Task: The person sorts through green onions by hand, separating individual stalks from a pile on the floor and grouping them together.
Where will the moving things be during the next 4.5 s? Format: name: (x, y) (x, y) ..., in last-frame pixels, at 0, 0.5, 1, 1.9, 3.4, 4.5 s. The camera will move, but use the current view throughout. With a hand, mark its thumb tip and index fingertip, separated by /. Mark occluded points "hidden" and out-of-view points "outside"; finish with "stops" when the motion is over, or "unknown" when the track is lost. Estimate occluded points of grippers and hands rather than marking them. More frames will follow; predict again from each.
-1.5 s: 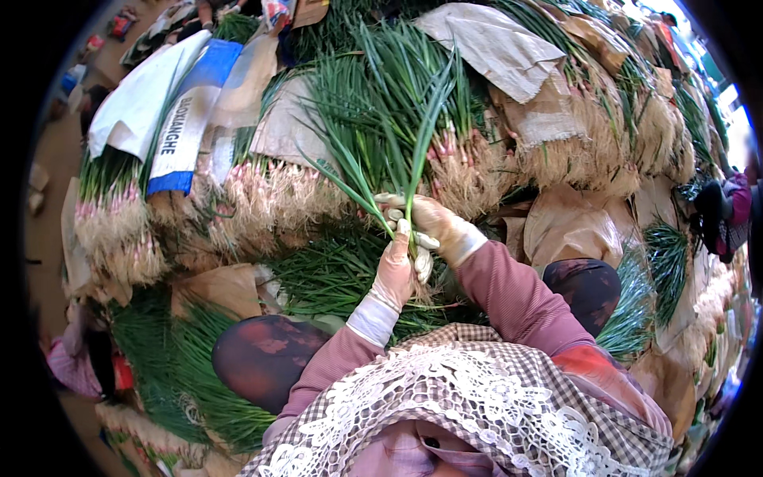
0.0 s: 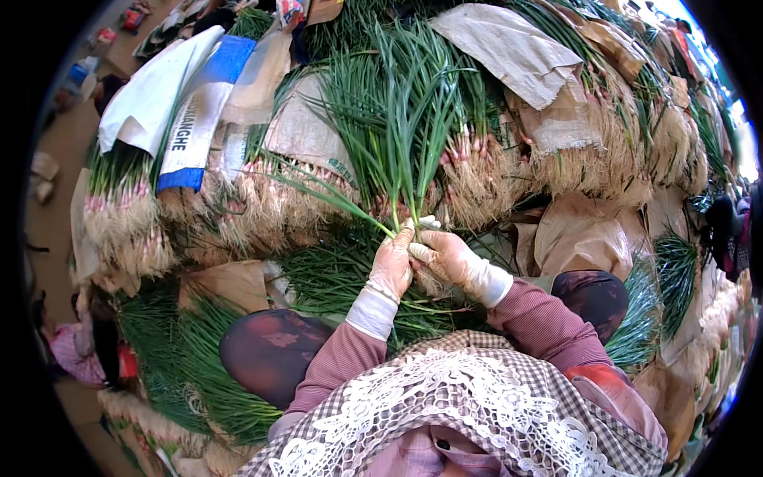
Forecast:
bunch of green onions: (396, 205) (403, 219) (344, 203) (395, 202) (370, 204) (393, 204)
long green onion leaf: hidden (450, 154) (446, 66) hidden hidden hidden
left hand: (409, 222)/(426, 223) (425, 235)/(429, 239) (363, 224)/(373, 223) (414, 228)/(421, 241) (412, 219)/(422, 215) (415, 234)/(442, 233)
right hand: (410, 251)/(408, 246) (434, 211)/(434, 216) (499, 114)/(490, 119) (432, 209)/(426, 215) (440, 207)/(445, 207) (407, 235)/(410, 236)

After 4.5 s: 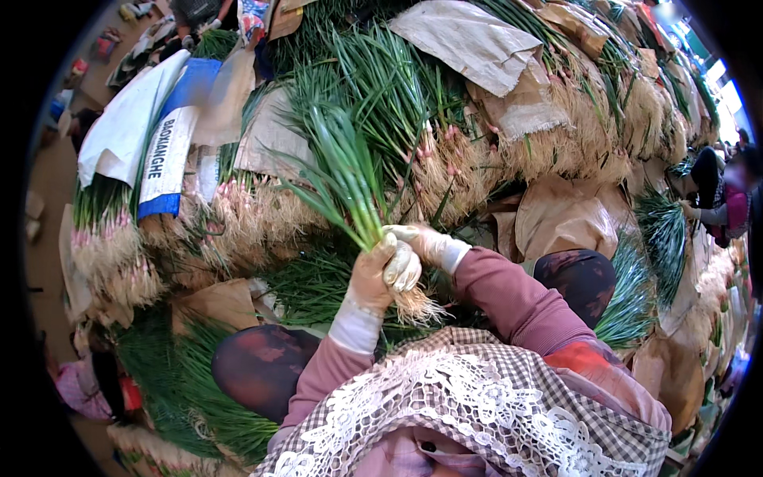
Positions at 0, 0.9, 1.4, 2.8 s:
bunch of green onions: (360, 209) (345, 209) (357, 213) (359, 218)
green onion stalk: hidden (399, 164) (407, 190) hidden
left hand: (386, 236)/(412, 232) (385, 224)/(399, 220) (400, 233)/(398, 235) (391, 236)/(395, 246)
right hand: (384, 238)/(388, 239) (411, 221)/(408, 219) (412, 206)/(408, 221) (396, 227)/(404, 221)

